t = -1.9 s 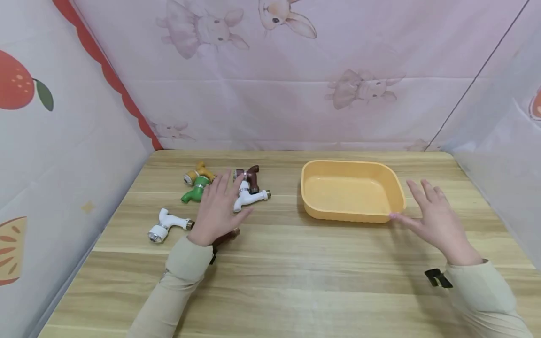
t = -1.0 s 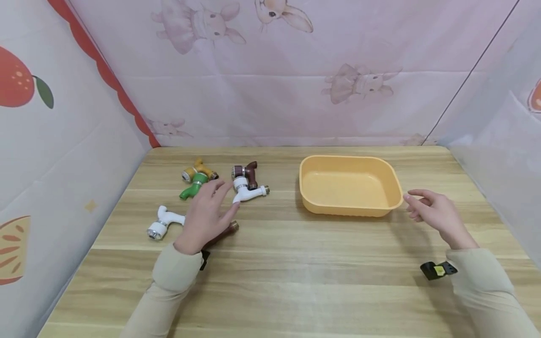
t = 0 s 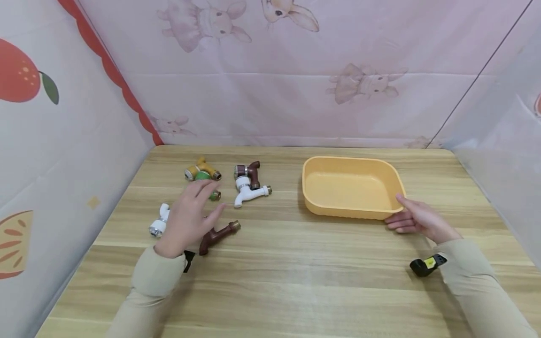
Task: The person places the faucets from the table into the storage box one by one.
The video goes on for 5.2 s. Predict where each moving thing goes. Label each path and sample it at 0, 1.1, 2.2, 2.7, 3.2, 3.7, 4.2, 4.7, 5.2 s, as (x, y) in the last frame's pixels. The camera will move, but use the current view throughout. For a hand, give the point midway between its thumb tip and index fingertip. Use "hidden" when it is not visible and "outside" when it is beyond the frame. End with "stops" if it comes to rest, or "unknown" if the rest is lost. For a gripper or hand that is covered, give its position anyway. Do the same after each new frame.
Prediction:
left hand: (219, 194) (184, 195) (164, 198) (160, 200) (163, 205) (165, 209) (167, 214) (166, 216) (163, 218)

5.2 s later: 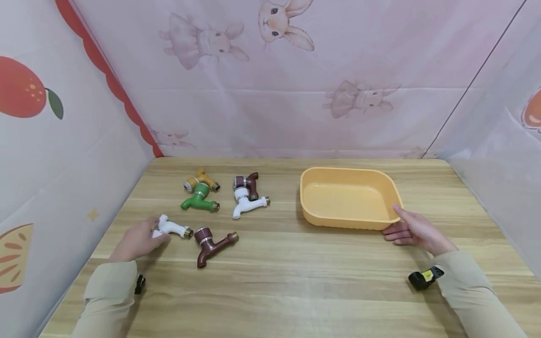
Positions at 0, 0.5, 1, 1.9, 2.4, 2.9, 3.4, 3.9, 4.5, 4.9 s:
white plastic faucet: (167, 227) (167, 223) (168, 215) (172, 208) (177, 204) (183, 201) (190, 198) (198, 194) (201, 192) (206, 188)
left hand: (162, 228) (159, 228) (160, 218) (163, 211) (168, 207) (172, 204) (181, 200) (188, 198) (191, 194) (196, 191)

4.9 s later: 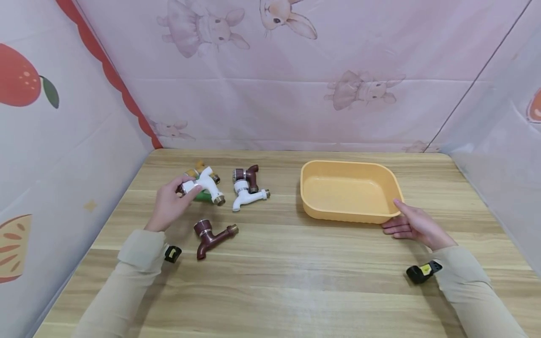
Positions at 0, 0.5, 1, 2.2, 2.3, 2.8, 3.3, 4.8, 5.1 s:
white plastic faucet: (205, 182) (209, 179) (216, 176) (232, 172) (234, 172) (241, 172) (249, 174) (274, 171) (280, 169)
left hand: (196, 184) (200, 181) (207, 178) (222, 172) (224, 172) (231, 172) (239, 172) (265, 170) (270, 169)

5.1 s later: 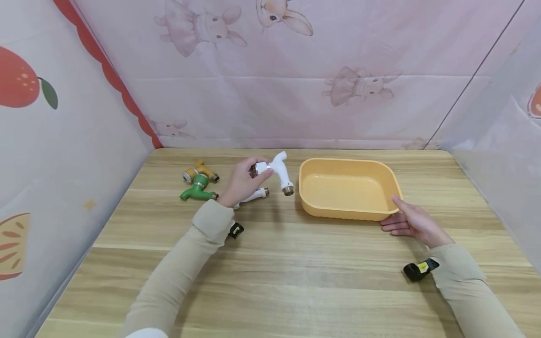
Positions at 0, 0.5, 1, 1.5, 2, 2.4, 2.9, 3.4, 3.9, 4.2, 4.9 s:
white plastic faucet: (277, 167) (287, 166) (294, 163) (303, 160) (312, 156) (318, 153) (328, 149) (339, 148) (348, 151) (352, 150) (363, 158)
left hand: (267, 167) (277, 165) (284, 162) (293, 158) (302, 155) (307, 151) (318, 147) (330, 146) (340, 147) (343, 146) (356, 154)

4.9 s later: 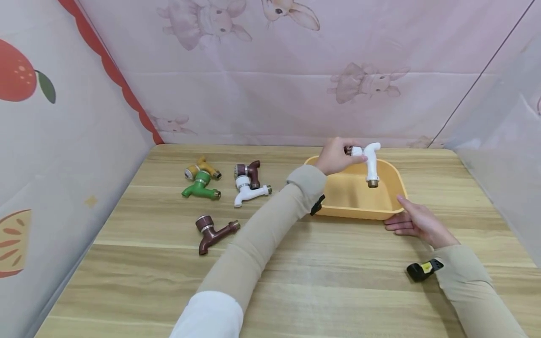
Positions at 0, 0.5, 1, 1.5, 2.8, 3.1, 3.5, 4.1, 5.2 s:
white plastic faucet: (369, 158) (374, 160) (374, 165) (374, 178) (367, 191) stops
left hand: (362, 153) (365, 157) (365, 162) (364, 172) (358, 174) (360, 177) (363, 180) (364, 180) (363, 186)

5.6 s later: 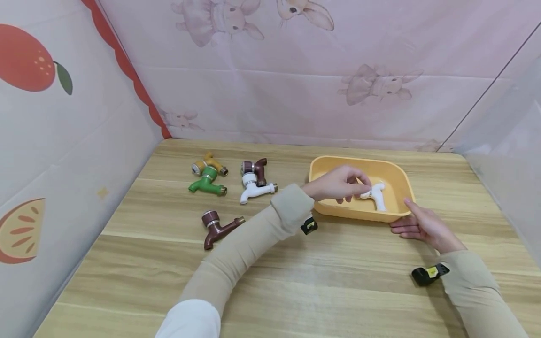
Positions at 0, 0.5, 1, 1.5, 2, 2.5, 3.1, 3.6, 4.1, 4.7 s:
left hand: (366, 190) (359, 191) (351, 193) (339, 192) (331, 190) (318, 190) (308, 193) (299, 197) (287, 201) (270, 206)

